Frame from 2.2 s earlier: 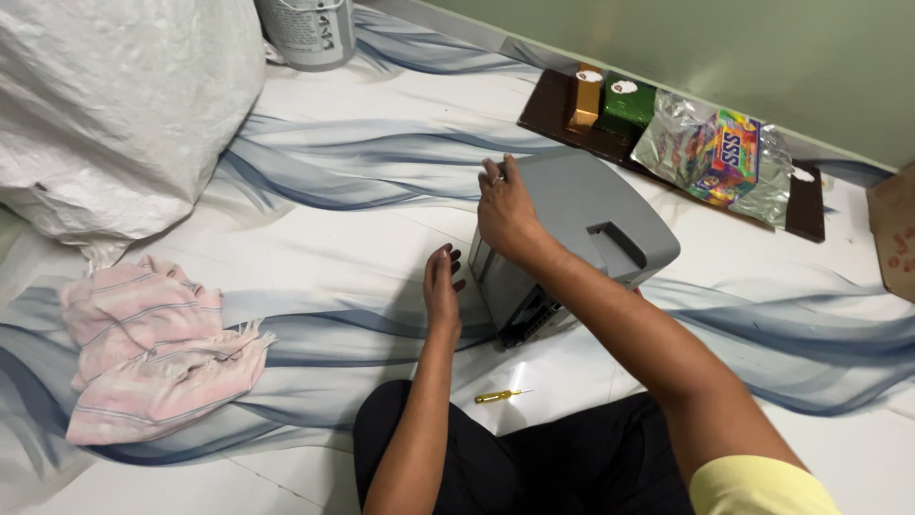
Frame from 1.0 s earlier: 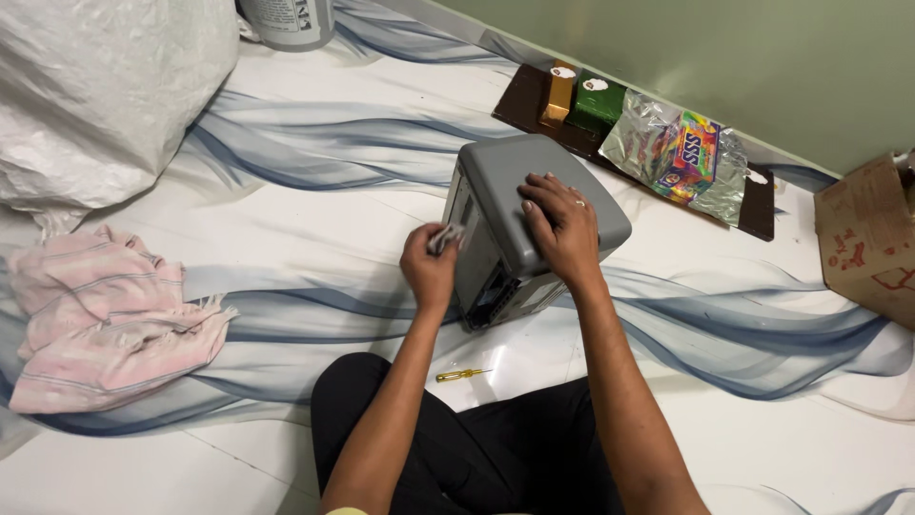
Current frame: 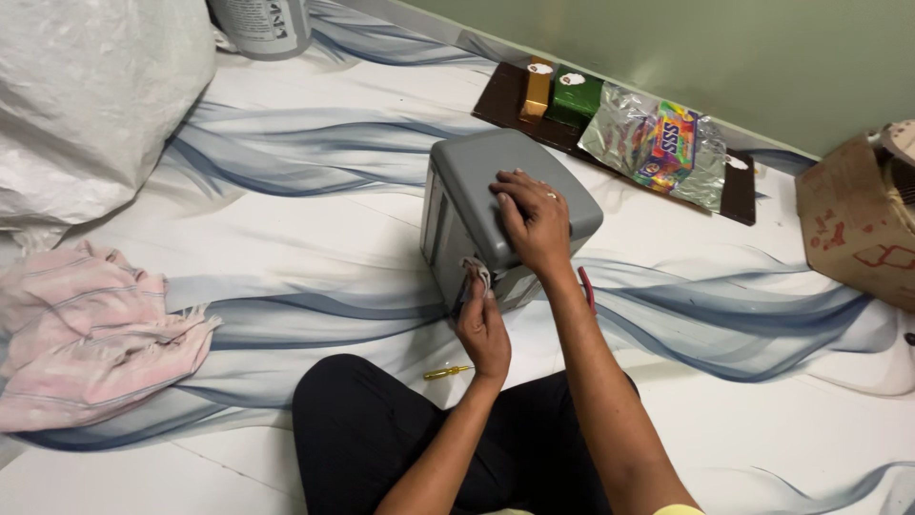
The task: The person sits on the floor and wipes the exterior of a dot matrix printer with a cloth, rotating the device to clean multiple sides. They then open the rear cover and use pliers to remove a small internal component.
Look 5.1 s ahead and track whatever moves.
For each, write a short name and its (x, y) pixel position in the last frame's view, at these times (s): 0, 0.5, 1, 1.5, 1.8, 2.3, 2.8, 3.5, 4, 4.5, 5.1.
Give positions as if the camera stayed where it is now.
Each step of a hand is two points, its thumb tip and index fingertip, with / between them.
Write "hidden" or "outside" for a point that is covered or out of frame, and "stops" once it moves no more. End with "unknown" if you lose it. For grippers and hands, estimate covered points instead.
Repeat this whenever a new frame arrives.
grey and beige printer: (503, 222) (504, 223) (501, 221) (506, 219) (503, 223) (502, 219) (504, 223) (507, 221) (499, 224) (502, 231) (478, 222)
small grey wiping cloth: (476, 272) (465, 312) (454, 247) (461, 240) (452, 261) (438, 293) (445, 310) (445, 321) (488, 348) (503, 338) (506, 326)
left hand: (488, 291)/(481, 265) (448, 306)/(456, 293) (457, 274)/(457, 247) (477, 279)/(464, 241) (459, 278)/(451, 250) (434, 288)/(442, 282) (446, 306)/(441, 303) (453, 317)/(452, 325) (480, 340)/(485, 338) (516, 300)/(526, 204) (500, 274)/(502, 212)
right hand: (506, 196)/(498, 188) (504, 197)/(494, 189) (506, 197)/(497, 189) (509, 193)/(499, 188) (507, 195)/(497, 188) (505, 195)/(496, 188) (509, 199)/(499, 192) (512, 194)/(501, 191) (488, 339)/(482, 338) (515, 315)/(505, 324) (517, 307)/(510, 310)

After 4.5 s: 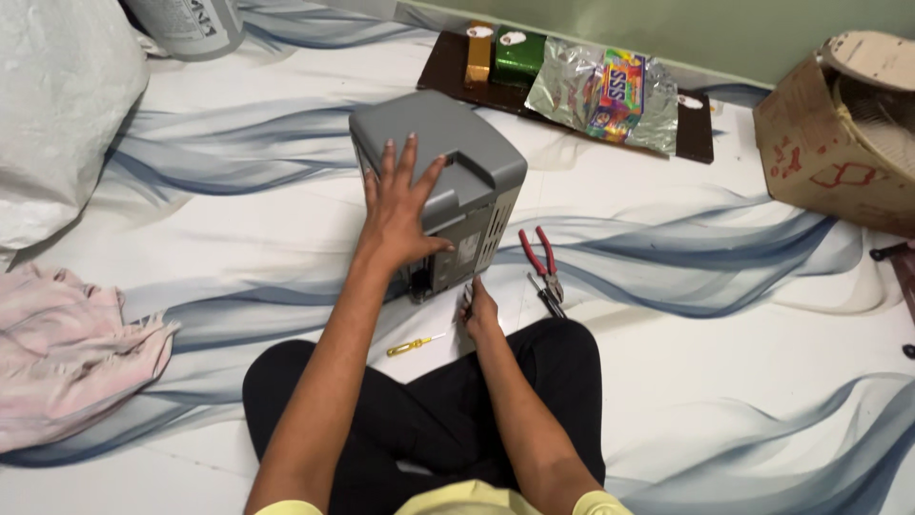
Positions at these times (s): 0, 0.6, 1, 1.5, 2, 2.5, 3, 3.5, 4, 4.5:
grey and beige printer: (437, 189) (423, 186) (379, 201) (415, 241) (441, 253) (437, 256) (436, 260) (437, 256) (440, 250) (443, 251)
small grey wiping cloth: (466, 299) (467, 288) (459, 279) (524, 256) (537, 232) (535, 233) (534, 232) (509, 194) (453, 230) (392, 268)
left hand: (447, 252)/(439, 153) (425, 228)/(418, 165) (378, 250)/(356, 195) (362, 274)/(323, 233) (362, 277)/(340, 262) (362, 275)/(336, 262) (359, 271)/(338, 260) (364, 268)/(334, 254) (357, 266)/(345, 244) (355, 263)/(346, 241)
right hand: (475, 275)/(467, 285) (476, 268)/(470, 271) (461, 264)/(459, 260) (513, 253)/(521, 237) (526, 232)/(547, 216) (524, 232)/(543, 216) (522, 234)/(536, 220) (510, 212)/(511, 189) (508, 270)/(500, 241) (407, 309)/(375, 272)

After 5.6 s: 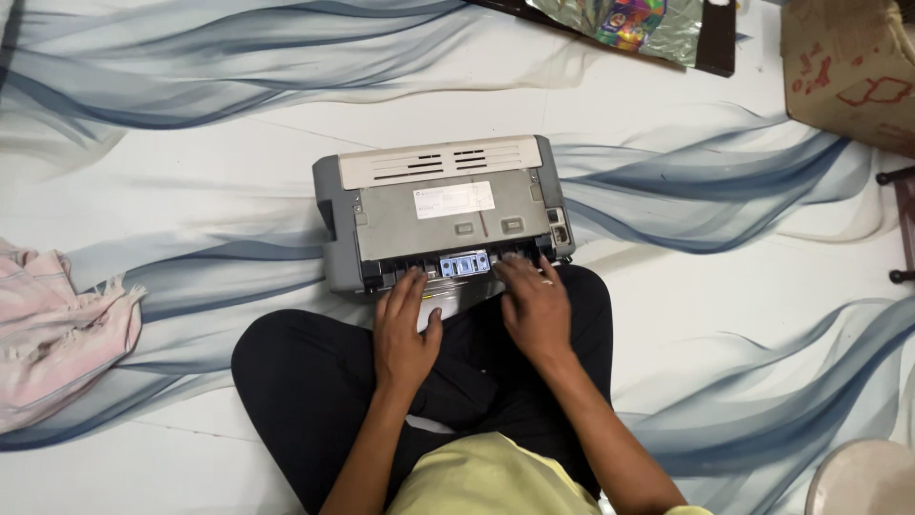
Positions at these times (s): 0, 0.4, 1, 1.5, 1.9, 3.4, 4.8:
small grey wiping cloth: hidden hidden hidden (602, 262) (553, 212) (569, 204) (576, 230)
left hand: (436, 310)/(424, 274) (408, 300)/(396, 280) (382, 293)/(357, 270) (493, 288)/(488, 250) (506, 276)/(499, 222) (555, 252)/(530, 201) (556, 252)/(537, 205)
right hand: (508, 291)/(497, 261) (503, 289)/(489, 265) (441, 291)/(419, 272) (603, 265)/(608, 240) (557, 245)/(548, 207) (567, 229)/(560, 199) (593, 230)/(584, 215)

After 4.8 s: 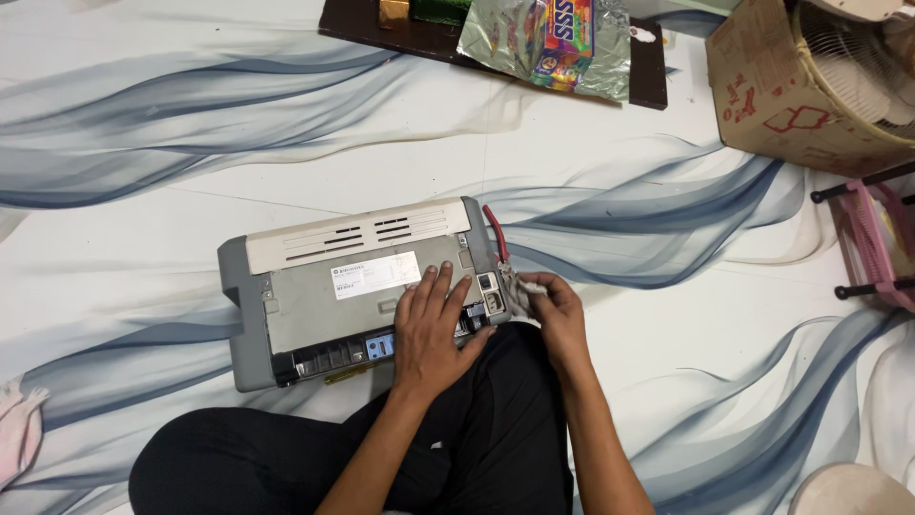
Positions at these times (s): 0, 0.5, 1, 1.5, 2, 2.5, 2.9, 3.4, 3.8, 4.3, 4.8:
small grey wiping cloth: (515, 290) (500, 284) (500, 327) (499, 323) (499, 320) (488, 275) hidden hidden hidden (478, 273) (354, 346)
left hand: (489, 328)/(464, 277) (482, 328)/(460, 271) (455, 355)/(463, 290) (425, 357)/(436, 303) (424, 344)/(430, 299) (437, 320)/(429, 273) (443, 312)/(436, 267) (440, 310)/(438, 267) (427, 295)/(422, 250) (336, 354)/(277, 315) (333, 350)/(231, 306)
right hand: (532, 290)/(522, 273) (493, 322)/(487, 291) (503, 353)/(502, 320) (494, 368)/(482, 348) (490, 324)/(504, 307) (482, 283)/(498, 263) (464, 268)/(471, 258) (458, 281)/(465, 276) (365, 359)/(367, 348) (485, 264)/(494, 258) (357, 340)/(364, 330)

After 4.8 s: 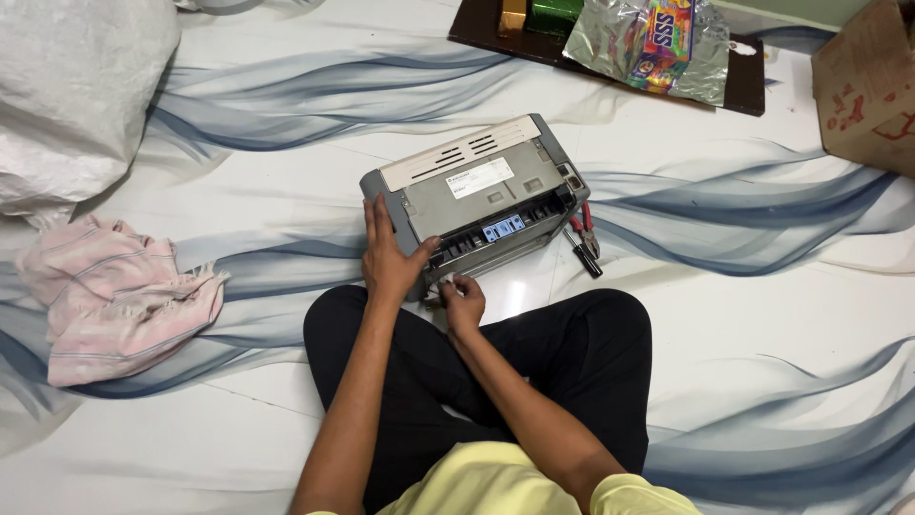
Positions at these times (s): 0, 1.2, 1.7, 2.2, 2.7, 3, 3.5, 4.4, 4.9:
small grey wiping cloth: (445, 286) (509, 238) (498, 232) (481, 229) (457, 232) hidden hidden (503, 216) (474, 232)
left hand: (439, 242)/(376, 193) (415, 241)/(372, 213) stops
right hand: (448, 281)/(455, 275) (504, 246)/(511, 222) (493, 237)/(499, 223) (480, 237)/(480, 218) (471, 243)/(460, 227) (451, 252)/(437, 236) (513, 222)/(496, 208) (499, 222)/(500, 206) (480, 235)/(476, 227)

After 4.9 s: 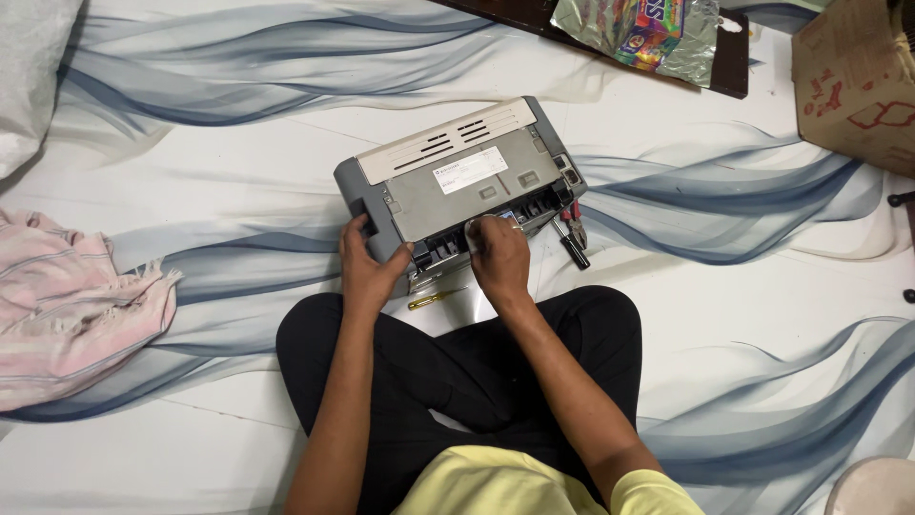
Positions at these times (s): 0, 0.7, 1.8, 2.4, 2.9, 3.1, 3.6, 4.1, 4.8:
small grey wiping cloth: (472, 237) (443, 245) (397, 273) (402, 284) (406, 291) (435, 295) (569, 224) (535, 217) (519, 248)
left hand: (409, 247)/(362, 216) (404, 246)/(363, 214) (388, 238)/(362, 205) (350, 229)/(368, 222) (365, 229)/(371, 218) (347, 226)/(345, 221) (479, 242)/(483, 191) (506, 222)/(502, 169) (496, 220)/(500, 169)
right hand: (477, 240)/(475, 232) (444, 276)/(432, 256) (420, 281)/(392, 249) (410, 290)/(381, 271) (413, 307)/(400, 304) (443, 285)/(431, 281) (586, 228)/(597, 207) (554, 211)/(544, 200) (544, 237)/(536, 233)

